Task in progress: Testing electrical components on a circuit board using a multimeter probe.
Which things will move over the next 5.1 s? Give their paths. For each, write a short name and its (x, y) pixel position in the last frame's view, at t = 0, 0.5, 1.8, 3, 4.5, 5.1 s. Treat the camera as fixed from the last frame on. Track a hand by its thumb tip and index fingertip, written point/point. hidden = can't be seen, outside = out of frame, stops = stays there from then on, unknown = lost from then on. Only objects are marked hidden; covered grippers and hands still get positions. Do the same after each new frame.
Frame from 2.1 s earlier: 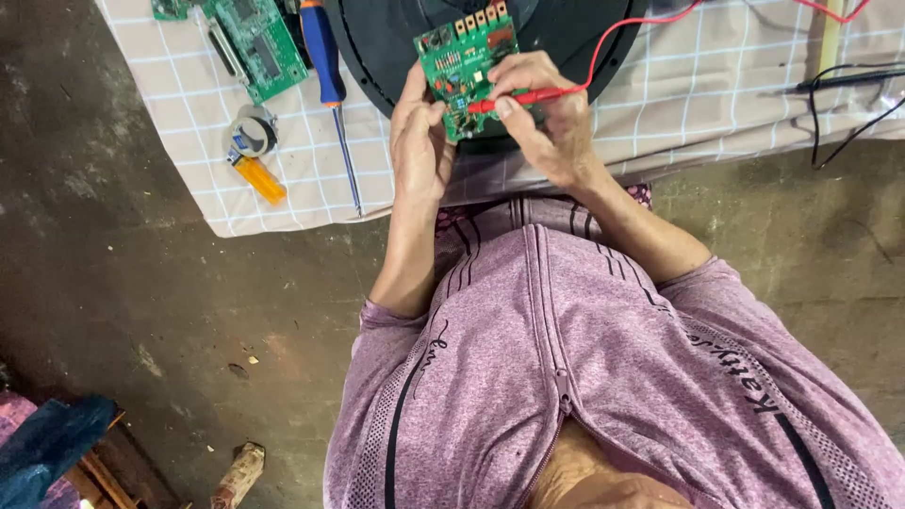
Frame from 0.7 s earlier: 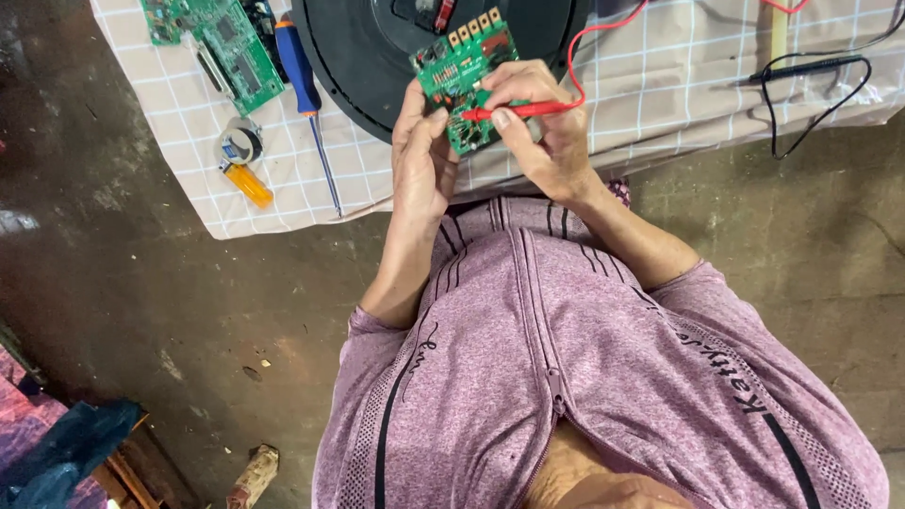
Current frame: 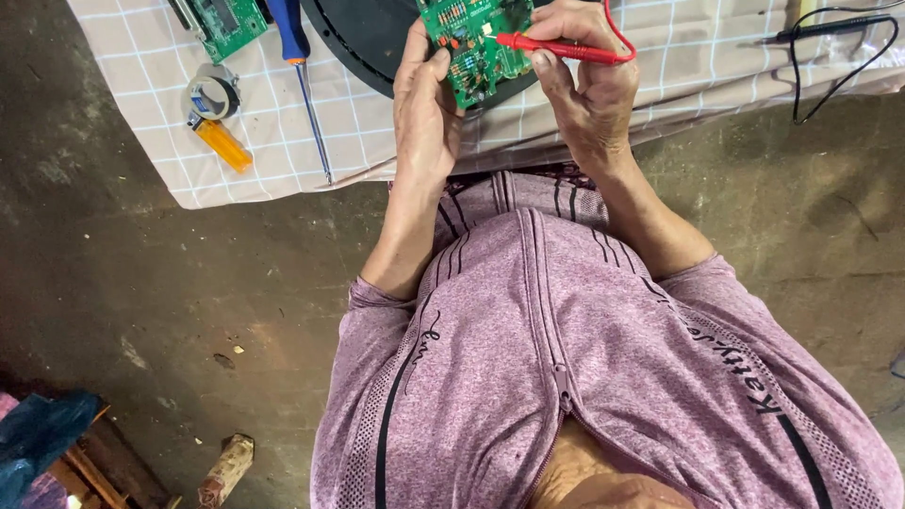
red multimeter probe: (557, 48) (550, 45) (524, 36) (521, 40) (525, 41) (545, 40)
left hand: (443, 55)/(426, 14) (437, 56)/(424, 11) (439, 46)/(437, 3) (441, 47)/(428, 8) (441, 48)/(433, 0) (431, 60)/(410, 22)
right hand: (540, 46)/(535, 36) (531, 45)/(529, 35) (503, 38)/(499, 33) (502, 39)/(495, 33) (507, 37)/(501, 32) (529, 38)/(522, 34)

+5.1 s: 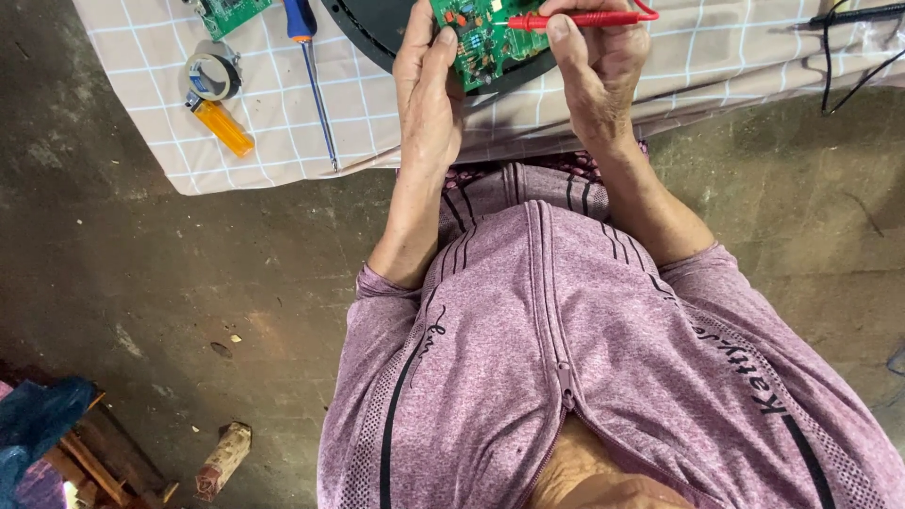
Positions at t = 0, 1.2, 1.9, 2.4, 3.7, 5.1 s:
red multimeter probe: (574, 20) (557, 39) (560, 38) (563, 37) (559, 45) (557, 46)
left hand: (445, 41)/outside (454, 50)/(432, 4) (451, 55)/(429, 11) stops
right hand: (557, 17)/(549, 13) (538, 36)/(529, 31) (540, 36)/(535, 30) (543, 35)/(537, 29) (539, 43)/(533, 37) (540, 42)/(529, 37)

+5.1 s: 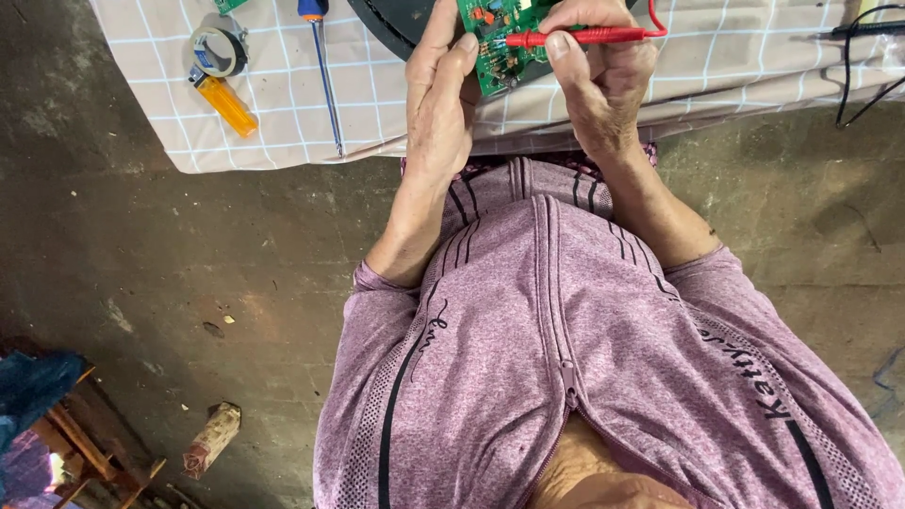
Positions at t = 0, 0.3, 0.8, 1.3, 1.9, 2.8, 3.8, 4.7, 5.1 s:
red multimeter probe: (577, 37) (577, 38) (579, 41) (582, 38) (573, 46) (586, 38) (568, 55) stops
right hand: (559, 31)/(548, 26) (556, 34)/(550, 27) (560, 37)/(551, 31) (562, 33)/(557, 29) (555, 42)/(546, 40) (569, 34)/(563, 30) (545, 52)/(540, 45) stops

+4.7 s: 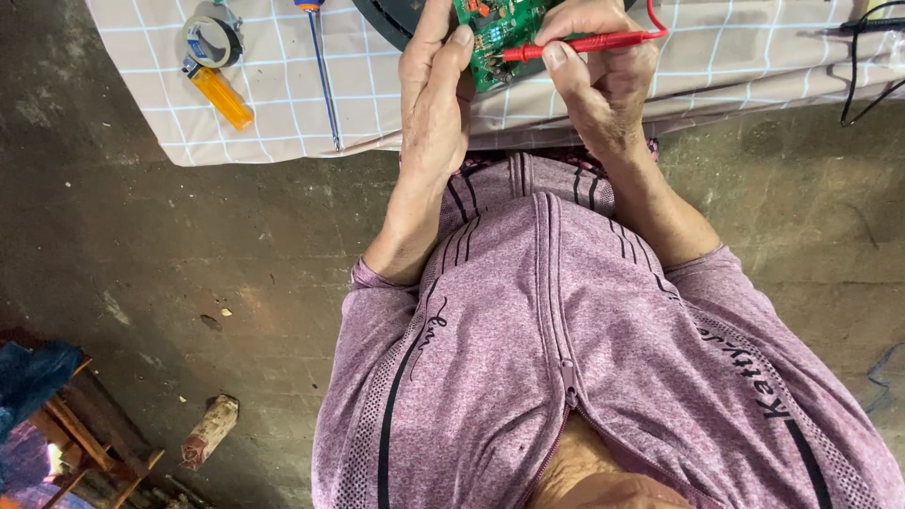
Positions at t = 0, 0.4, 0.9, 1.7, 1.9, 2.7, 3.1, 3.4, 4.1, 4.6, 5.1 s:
red multimeter probe: (574, 47) (575, 47) (589, 36) (583, 33) (576, 37) (571, 46) (572, 45) (572, 45) (575, 59) (569, 65) (567, 68)
left hand: (466, 34)/outside (463, 37)/outside (454, 33)/outside (431, 34)/outside (433, 31)/outside (436, 25)/outside (438, 26)/outside (439, 29)/outside (456, 16)/outside stops
right hand: (551, 42)/(542, 35) (554, 43)/(545, 36) (567, 34)/(561, 30) (564, 29)/(561, 20) (556, 35)/(550, 27) (548, 40)/(546, 34) (550, 37)/(542, 37) (550, 41)/(542, 37) (550, 55)/(548, 52) (542, 58)/(540, 55) (538, 59)/(533, 60)

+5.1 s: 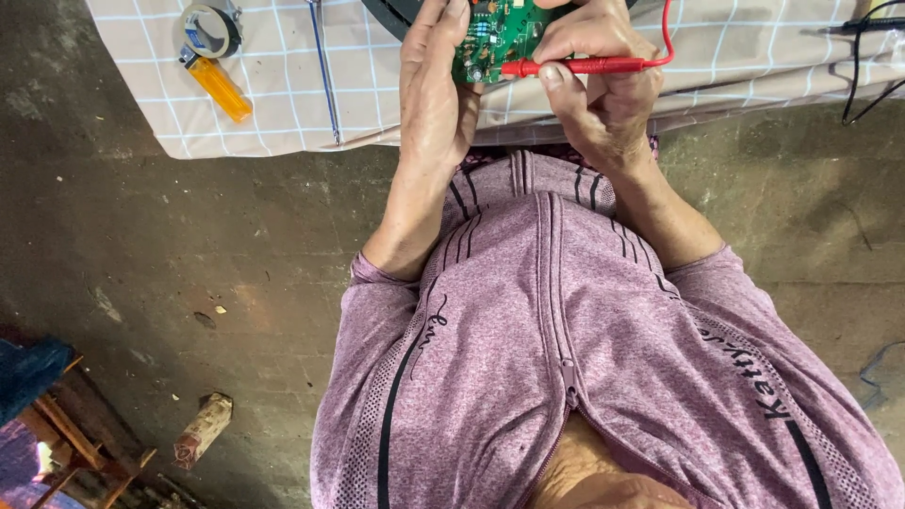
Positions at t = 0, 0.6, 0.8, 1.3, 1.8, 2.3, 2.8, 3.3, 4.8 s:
red multimeter probe: (577, 66) (579, 63) (584, 59) (589, 64) (581, 73) (594, 62) (587, 75) (565, 86) (562, 96)
left hand: (462, 7)/outside (462, 5)/outside (461, 6)/outside (482, 23)/outside (470, 25)/outside (464, 22)/outside (462, 34)/outside (452, 23)/outside (456, 33)/outside
right hand: (548, 57)/(543, 59) (551, 54)/(549, 54) (558, 54)/(555, 51) (562, 58)/(558, 55) (554, 71)/(546, 61) (570, 57)/(566, 51) (562, 72)/(557, 60) (536, 78)/(533, 70) (536, 88)/(531, 75)

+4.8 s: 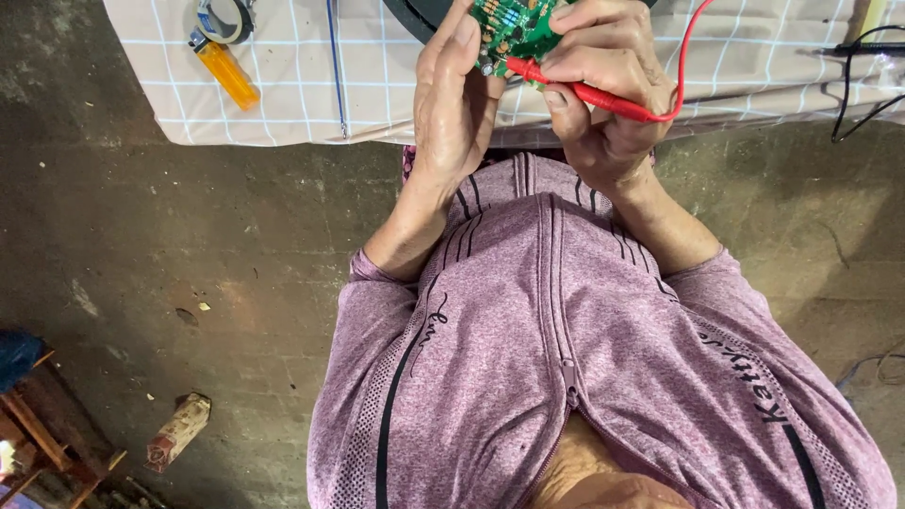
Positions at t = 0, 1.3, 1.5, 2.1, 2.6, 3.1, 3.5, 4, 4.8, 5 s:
red multimeter probe: (581, 91) (581, 83) (582, 84) (584, 83) (589, 80) (594, 84) (601, 85) (600, 85) (613, 74) (612, 74)
left hand: (473, 29)/outside (471, 16)/outside (473, 17)/outside (478, 24)/outside (476, 38)/outside (517, 64)/outside (501, 61)/outside stops
right hand: (557, 80)/(551, 69) (555, 72)/(550, 65) (555, 70)/(551, 63) (558, 71)/(554, 64) (567, 73)/(561, 62) (572, 80)/(567, 65) (581, 77)/(571, 67) (581, 84)/(571, 65) (596, 65)/(586, 55) (594, 68)/(584, 57)

